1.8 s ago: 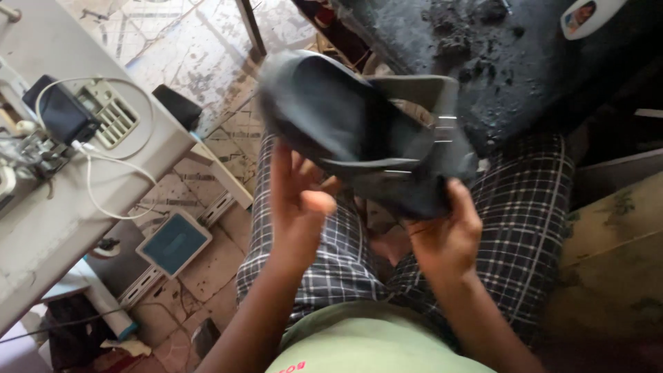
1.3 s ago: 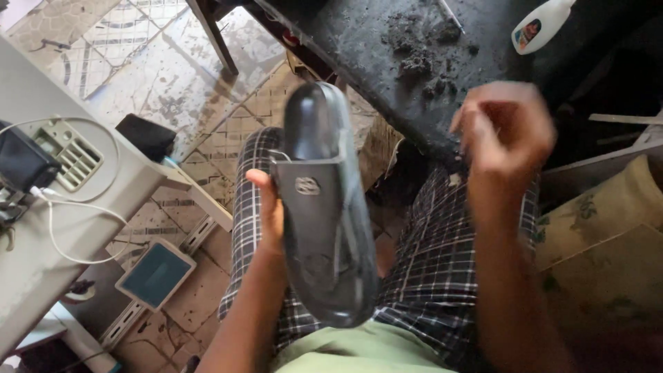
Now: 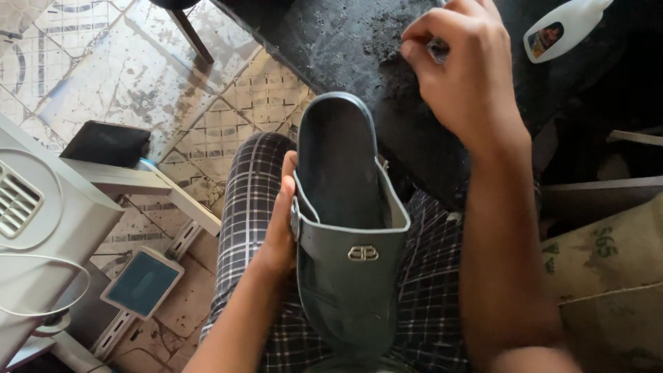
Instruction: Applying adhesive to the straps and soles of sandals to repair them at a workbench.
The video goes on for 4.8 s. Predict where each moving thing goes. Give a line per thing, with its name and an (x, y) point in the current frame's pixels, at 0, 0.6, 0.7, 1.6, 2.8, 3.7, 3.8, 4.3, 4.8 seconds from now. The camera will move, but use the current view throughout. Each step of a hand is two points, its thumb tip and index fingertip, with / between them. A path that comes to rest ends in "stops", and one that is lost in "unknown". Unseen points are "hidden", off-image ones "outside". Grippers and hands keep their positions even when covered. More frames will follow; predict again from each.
black sandal with metal emblem: (348, 226) (348, 206) (347, 206) (349, 209) (347, 211) (342, 215) (342, 215) (349, 214) (344, 213)
left hand: (282, 180)/(299, 151) (280, 143)/(314, 121) (280, 146)/(315, 124) (291, 152)/(329, 123) (299, 176)/(311, 141) (279, 159)/(314, 133) (279, 160)/(313, 132) (286, 160)/(319, 135) (284, 156)/(319, 132)
right hand: (410, 40)/(411, 37) (450, 3)/outside (434, 32)/(428, 31) (400, 92)/(394, 60) (400, 82)/(398, 62) (407, 40)/(410, 43) (419, 26)/(422, 28) (374, 92)/(377, 82) (379, 92)/(378, 72)

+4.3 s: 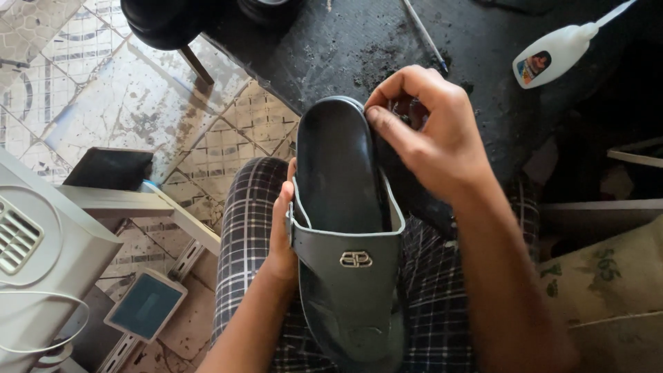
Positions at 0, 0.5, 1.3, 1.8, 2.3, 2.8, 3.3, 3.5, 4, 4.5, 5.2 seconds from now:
black sandal with metal emblem: (347, 234) (342, 233) (356, 224) (352, 234) (356, 236) (356, 232) (340, 228) (334, 227) (336, 228) (345, 227) (343, 220)
left hand: (283, 183)/(316, 156) (281, 179)/(316, 153) (292, 165)/(317, 136) (300, 177)/(340, 156) (296, 175)/(333, 159) (299, 174)/(330, 157) (281, 177)/(308, 148) (275, 179)/(305, 150) (278, 178)/(306, 149) (289, 176)/(318, 148) (284, 172)/(325, 159)
right hand: (368, 116)/(370, 107) (372, 117)/(370, 98) (390, 90)/(389, 78) (388, 99)/(386, 91) (389, 111)/(383, 88) (483, 32)/(489, 32) (411, 69)/(406, 66) (395, 67)/(395, 62) (373, 82)/(370, 74) (378, 73)/(376, 77) (385, 116)/(365, 94)

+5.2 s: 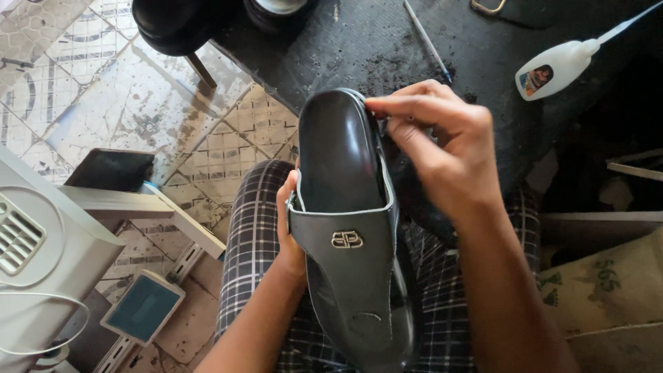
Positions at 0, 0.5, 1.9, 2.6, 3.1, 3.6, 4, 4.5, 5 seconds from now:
left hand: (291, 176)/(331, 165) (293, 173)/(321, 169) (292, 167)/(326, 152) (293, 167)/(321, 164) (293, 171)/(317, 175) (293, 171)/(314, 177) (306, 165)/(348, 138) (302, 176)/(321, 180) (302, 178)/(328, 175)
right hand: (394, 124)/(375, 103) (398, 120)/(381, 115) (410, 111)/(392, 109) (403, 107)/(386, 105) (401, 114)/(383, 107) (404, 124)/(385, 121) (406, 107)/(391, 96) (406, 111)/(391, 109) (402, 115)/(385, 115)

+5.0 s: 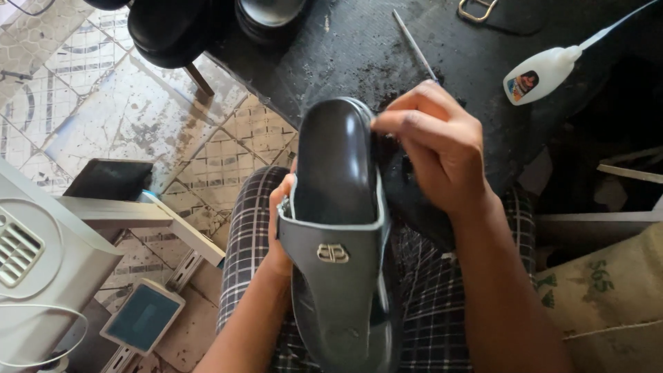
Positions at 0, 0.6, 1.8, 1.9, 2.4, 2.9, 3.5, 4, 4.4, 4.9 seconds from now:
black sandal with metal emblem: (336, 234) (338, 232) (334, 230) (335, 233) (334, 236) (342, 237) (342, 242) (343, 250) (349, 259) (354, 262)
white glue bottle with long nozzle: (541, 75) (541, 75) (541, 75) (541, 75) (541, 75) (541, 75) (534, 79) (520, 129) (527, 142) (506, 151)
left hand: (297, 183)/(323, 180) (289, 174)/(322, 159) (283, 179)/(312, 158) (285, 174)/(317, 149) (286, 180)/(315, 154) (288, 191)/(313, 168) (293, 202)/(312, 181) (291, 209)/(316, 185) (302, 216)/(329, 200) (309, 220)/(335, 201)
right hand: (391, 120)/(375, 120) (395, 122)/(375, 117) (392, 125)/(371, 130) (394, 113)/(372, 116) (426, 95)/(443, 86) (455, 79)/(465, 74) (508, 89)/(554, 70) (502, 131)/(524, 131) (520, 147)/(528, 147) (516, 146)/(520, 147)

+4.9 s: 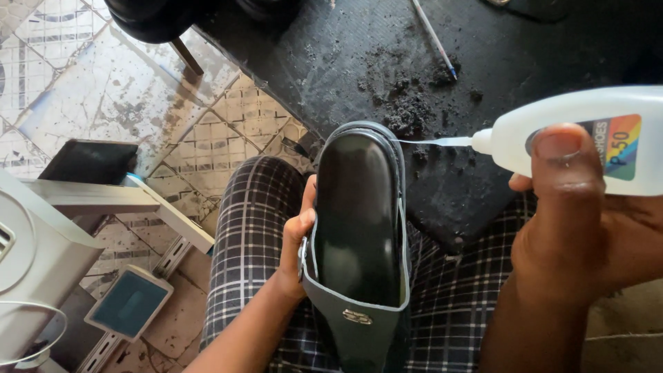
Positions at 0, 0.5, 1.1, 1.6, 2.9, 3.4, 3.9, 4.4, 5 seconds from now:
black sandal with metal emblem: (358, 257) (355, 253) (354, 253) (351, 252) (347, 250) (342, 249) stops
white glue bottle with long nozzle: (575, 140) (559, 143) (547, 153) (537, 161) (523, 180) (511, 206) (494, 213) (500, 221) (496, 229)
left hand: (310, 212)/(338, 191) (311, 209)/(333, 200) (308, 209)/(330, 200) (303, 207)/(331, 198) (298, 205)/(330, 171) (293, 203)/(325, 171) stops
right hand: (555, 135)/(556, 136) (527, 144)/(540, 137) (514, 144)/(529, 145) (506, 153)/(543, 141) (487, 173)/(538, 147) (462, 198)/(526, 155) (461, 215)/(506, 152) (458, 233)/(494, 161) (460, 249)/(497, 170)

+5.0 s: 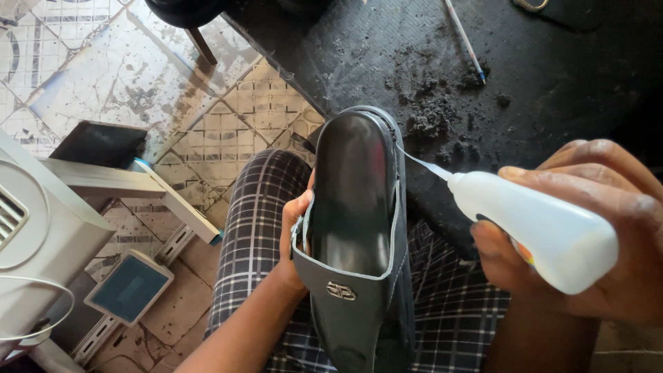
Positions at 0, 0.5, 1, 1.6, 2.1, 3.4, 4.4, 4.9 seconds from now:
white glue bottle with long nozzle: (537, 225) (537, 230) (527, 233) (517, 228) (538, 240) (551, 202) (579, 201) (581, 206)
right hand: (481, 249)/(530, 169) (472, 246)/(524, 175) (488, 240)/(535, 171) (460, 247)/(505, 170) (474, 241)/(513, 192) (483, 203)/(545, 151) (523, 197)/(575, 152) (511, 199)/(562, 169)

